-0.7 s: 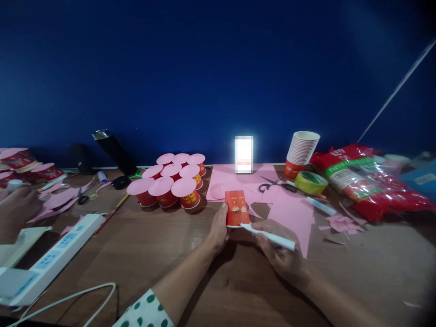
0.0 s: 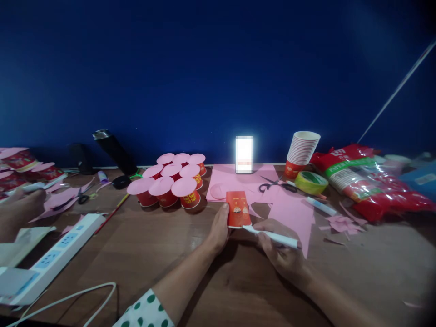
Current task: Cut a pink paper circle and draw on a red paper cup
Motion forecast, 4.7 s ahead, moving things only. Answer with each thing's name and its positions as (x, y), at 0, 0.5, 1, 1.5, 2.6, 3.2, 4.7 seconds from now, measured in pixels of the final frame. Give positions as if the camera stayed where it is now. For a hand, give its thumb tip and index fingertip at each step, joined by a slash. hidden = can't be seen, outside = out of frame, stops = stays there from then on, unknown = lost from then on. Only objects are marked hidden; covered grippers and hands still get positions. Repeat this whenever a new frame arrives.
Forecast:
white marker pen: (271, 235) (278, 228) (276, 236) (271, 234) stops
right hand: (263, 231)/(256, 231) (268, 225)/(262, 219) (265, 231)/(259, 227) (260, 231)/(255, 226) stops

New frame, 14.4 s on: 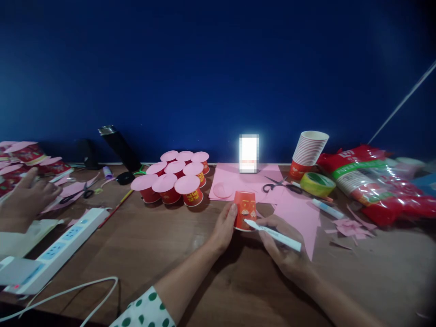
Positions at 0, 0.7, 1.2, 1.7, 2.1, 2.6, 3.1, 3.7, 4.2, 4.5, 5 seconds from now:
white marker pen: (274, 234) (278, 232) (274, 233) (278, 233) (277, 234) (275, 232) (277, 232) (275, 235) (283, 231) (281, 233) (278, 233)
right hand: (263, 231)/(257, 226) (266, 229)/(261, 224) (264, 229)/(259, 225) (265, 229)/(260, 224) (264, 231)/(259, 226) (264, 230)/(259, 226) (266, 227)/(261, 223) (264, 232)/(259, 226) (271, 225)/(266, 222) (268, 229)/(264, 224) (266, 229)/(261, 223)

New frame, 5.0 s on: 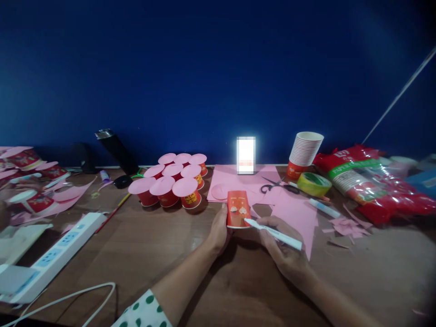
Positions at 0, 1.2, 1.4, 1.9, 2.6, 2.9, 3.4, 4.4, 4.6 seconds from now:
right hand: (263, 230)/(258, 224) (263, 231)/(258, 227) (263, 232)/(259, 229) (264, 231)/(260, 228) (264, 231)/(259, 229) (262, 233)/(257, 232) (263, 230)/(260, 230) (260, 235)/(255, 233) (261, 233)/(256, 231)

